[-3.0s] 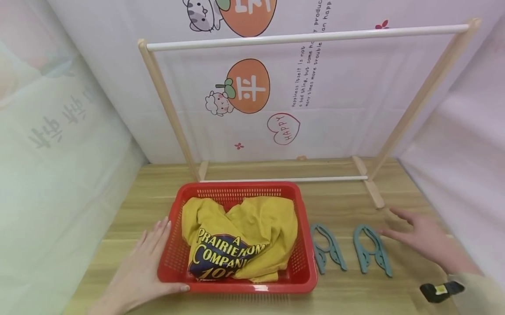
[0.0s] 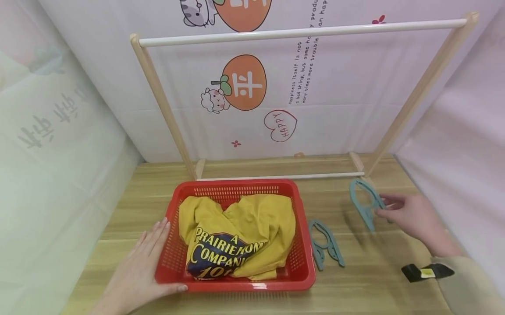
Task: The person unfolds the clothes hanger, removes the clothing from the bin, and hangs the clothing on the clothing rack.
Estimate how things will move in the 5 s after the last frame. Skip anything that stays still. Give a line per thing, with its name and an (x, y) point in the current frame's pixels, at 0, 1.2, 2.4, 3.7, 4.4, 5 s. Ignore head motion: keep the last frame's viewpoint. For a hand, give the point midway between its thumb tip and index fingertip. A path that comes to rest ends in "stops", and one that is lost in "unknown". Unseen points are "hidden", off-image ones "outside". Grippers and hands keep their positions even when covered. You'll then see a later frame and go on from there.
teal folding clothes hanger: (368, 202) (315, 176) (283, 181) (255, 182) (254, 175) (250, 171)
right hand: (381, 204) (330, 178) (298, 182) (271, 184) (285, 168) (295, 159)

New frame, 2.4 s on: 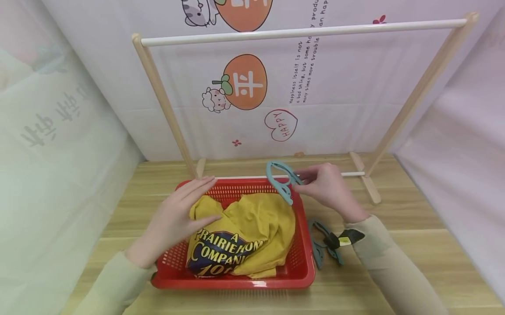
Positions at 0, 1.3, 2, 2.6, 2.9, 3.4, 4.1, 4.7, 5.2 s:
teal folding clothes hanger: (283, 180) (256, 181) (255, 174) (251, 170) (250, 165) (249, 157) stops
left hand: (223, 201) (249, 182) (243, 177) (235, 170) stops
right hand: (298, 182) (271, 183) (286, 167) (295, 159) (297, 158) (299, 157) (294, 160) (287, 167) (289, 164)

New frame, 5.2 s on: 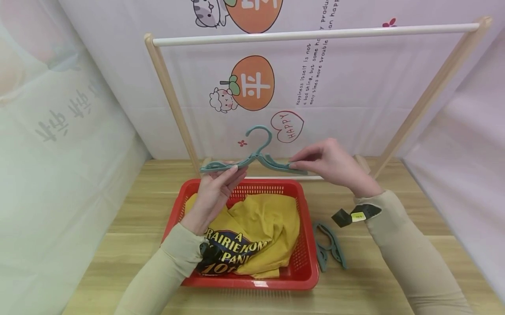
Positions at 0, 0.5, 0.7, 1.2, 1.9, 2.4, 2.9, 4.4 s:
teal folding clothes hanger: (255, 156) (252, 154) (250, 152) (244, 147) (240, 142) (236, 139) (236, 141) (251, 144)
left hand: (242, 167) (237, 164) (235, 163) (231, 160) (229, 155) (225, 154) (224, 155) (214, 153)
right hand: (296, 166) (308, 158) (314, 160) (319, 157) (318, 156) (315, 158) (320, 154) (315, 164)

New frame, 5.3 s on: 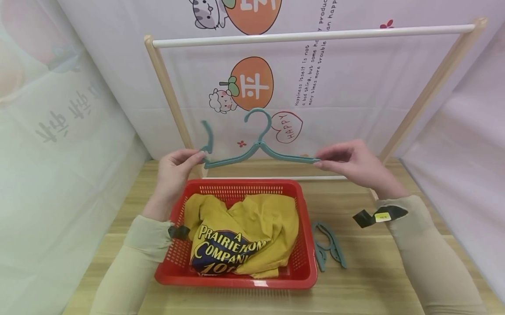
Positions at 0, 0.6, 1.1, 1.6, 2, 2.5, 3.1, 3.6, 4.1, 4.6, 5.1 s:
teal folding clothes hanger: (259, 144) (264, 143) (273, 127) (276, 125) (278, 128) (286, 132) (294, 137) (297, 139) (307, 140) (318, 141) (319, 143)
left hand: (208, 153) (200, 146) (195, 145) (195, 149) (198, 152) (206, 154) (215, 158) (218, 160) (220, 163) (222, 179) (228, 197)
right hand: (321, 163) (326, 163) (331, 155) (334, 155) (328, 151) (301, 139) (300, 136) (301, 140) (312, 140) (323, 141) (325, 143)

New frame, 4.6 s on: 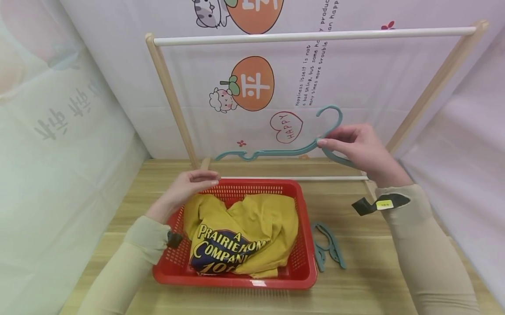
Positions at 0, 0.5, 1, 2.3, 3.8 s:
left hand: (222, 179) (227, 197) (223, 205) (209, 197) (196, 199)

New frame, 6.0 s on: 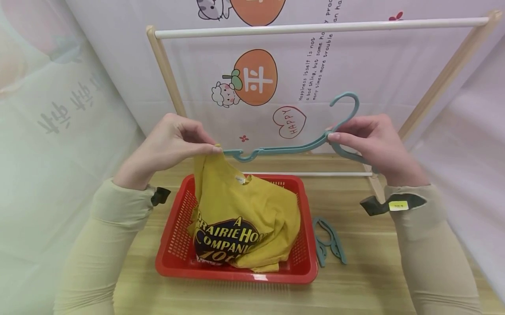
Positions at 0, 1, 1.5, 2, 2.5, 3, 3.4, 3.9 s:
teal folding clothes hanger: (328, 136) (324, 135) (327, 130) (319, 127) (301, 129) (286, 131) (281, 131) (289, 125)
yellow printed T-shirt: (241, 218) (239, 215) (239, 214) (239, 213) (239, 211) (241, 208) stops
left hand: (221, 151) (225, 144) (234, 141) (239, 144) (250, 137) (268, 135) (276, 136) (268, 138)
right hand: (334, 135) (331, 135) (334, 130) (326, 127) (308, 128) (292, 130) (290, 129) (295, 123)

